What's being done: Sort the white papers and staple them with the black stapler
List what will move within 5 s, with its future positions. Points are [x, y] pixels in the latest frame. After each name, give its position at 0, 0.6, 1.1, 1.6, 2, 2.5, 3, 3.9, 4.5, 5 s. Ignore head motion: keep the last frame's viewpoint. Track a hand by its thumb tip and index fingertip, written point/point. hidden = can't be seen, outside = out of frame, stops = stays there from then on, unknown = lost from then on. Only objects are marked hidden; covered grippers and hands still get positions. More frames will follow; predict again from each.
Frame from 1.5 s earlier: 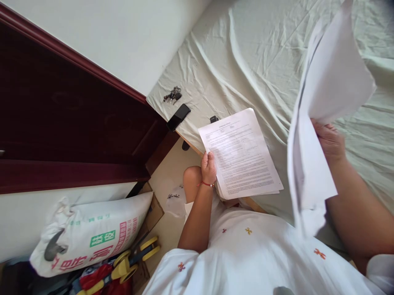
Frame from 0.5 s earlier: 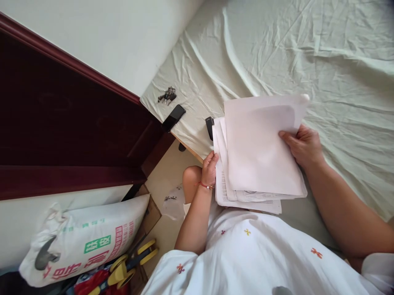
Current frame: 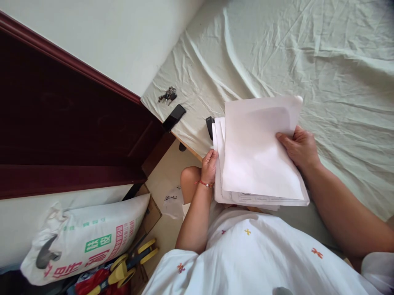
stack of white papers: [260, 152] [256, 156] [255, 157] [255, 155] [257, 148] [254, 151] [249, 154] [252, 153] [245, 157] [257, 149]
right hand: [276, 135]/[276, 132] [270, 139]/[272, 132] [268, 140]/[270, 134] [273, 137]/[275, 137] [292, 125]/[297, 121] [275, 137]/[275, 134] [267, 143]/[270, 136] unknown

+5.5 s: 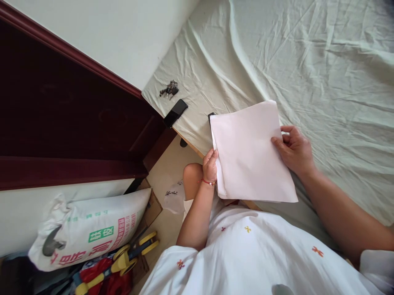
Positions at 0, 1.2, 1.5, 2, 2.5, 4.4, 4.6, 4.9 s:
stack of white papers: [252, 156] [242, 153] [240, 141] [229, 128] [220, 133] [235, 138] [236, 129] [242, 132]
left hand: [219, 150]/[221, 149] [214, 150]/[213, 148] [206, 147]/[208, 143] [210, 141]/[201, 128] [206, 144]/[205, 138] [208, 152]/[205, 148] [205, 150]/[204, 147] [203, 153]/[208, 149]

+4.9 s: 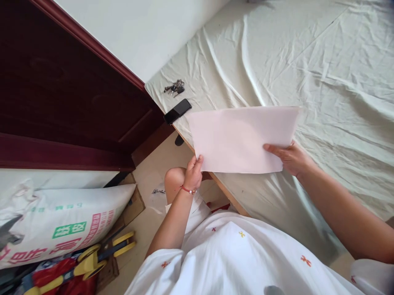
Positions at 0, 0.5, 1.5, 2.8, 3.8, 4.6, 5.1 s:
stack of white papers: [243, 140] [242, 146] [263, 155] [252, 169] [256, 168] [257, 176] [259, 175]
left hand: [203, 155]/[207, 152] [210, 156]/[210, 156] [219, 152]/[217, 159] [216, 147]/[213, 132] [224, 149]/[224, 156] [217, 144]/[217, 151] [220, 143]/[218, 148]
right hand: [264, 145]/[264, 139] [266, 155]/[266, 146] unknown

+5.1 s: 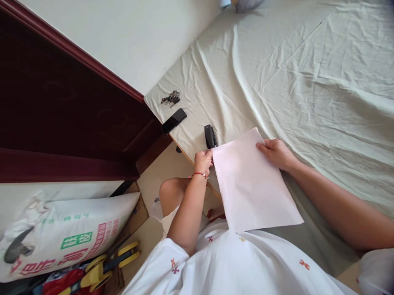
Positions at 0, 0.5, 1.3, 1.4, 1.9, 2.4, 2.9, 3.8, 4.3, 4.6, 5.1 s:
stack of white papers: [254, 182] [255, 180] [264, 186] [265, 186] [267, 187] [267, 185] [270, 175] [271, 177] [270, 180] [262, 169] [260, 154]
black stapler: [210, 136] [210, 136] [216, 138] [216, 138] [218, 137] [218, 137] [218, 137] [221, 143] [217, 136] stops
left hand: [214, 150]/[212, 155] [205, 148]/[207, 148] [216, 131]/[212, 141] [217, 131]/[213, 141] [220, 146]/[217, 155] [219, 151]/[217, 154] [219, 148]/[218, 151] [230, 128]/[232, 123] [213, 123]/[216, 120] [203, 163]/[215, 163] [235, 172]/[235, 171]
right hand: [252, 146]/[258, 154] [253, 144]/[257, 153] [256, 144]/[258, 153] [256, 144]/[257, 154] [258, 144]/[259, 154] [260, 143]/[260, 152] [267, 138]/[267, 147] [263, 139]/[267, 148] [265, 141]/[265, 149] [268, 134]/[267, 142] [278, 124]/[272, 131]

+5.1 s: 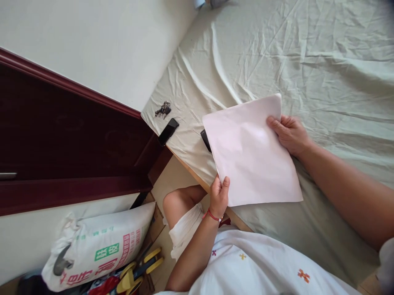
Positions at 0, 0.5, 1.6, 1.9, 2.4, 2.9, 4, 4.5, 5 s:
stack of white papers: [252, 152] [249, 163] [225, 209] [225, 210] [230, 208] [229, 208] [191, 215] [218, 200] [225, 192]
left hand: [228, 176]/[231, 173] [229, 198]/[236, 210] [209, 242]/[217, 242] [210, 244]/[216, 251] unknown
right hand: [265, 118]/[262, 126] [260, 124]/[253, 128] [230, 171]/[239, 166] [232, 173]/[238, 169] [235, 168]/[240, 164] [234, 168]/[240, 161] outside [230, 166]/[237, 161] [239, 156]/[248, 156]

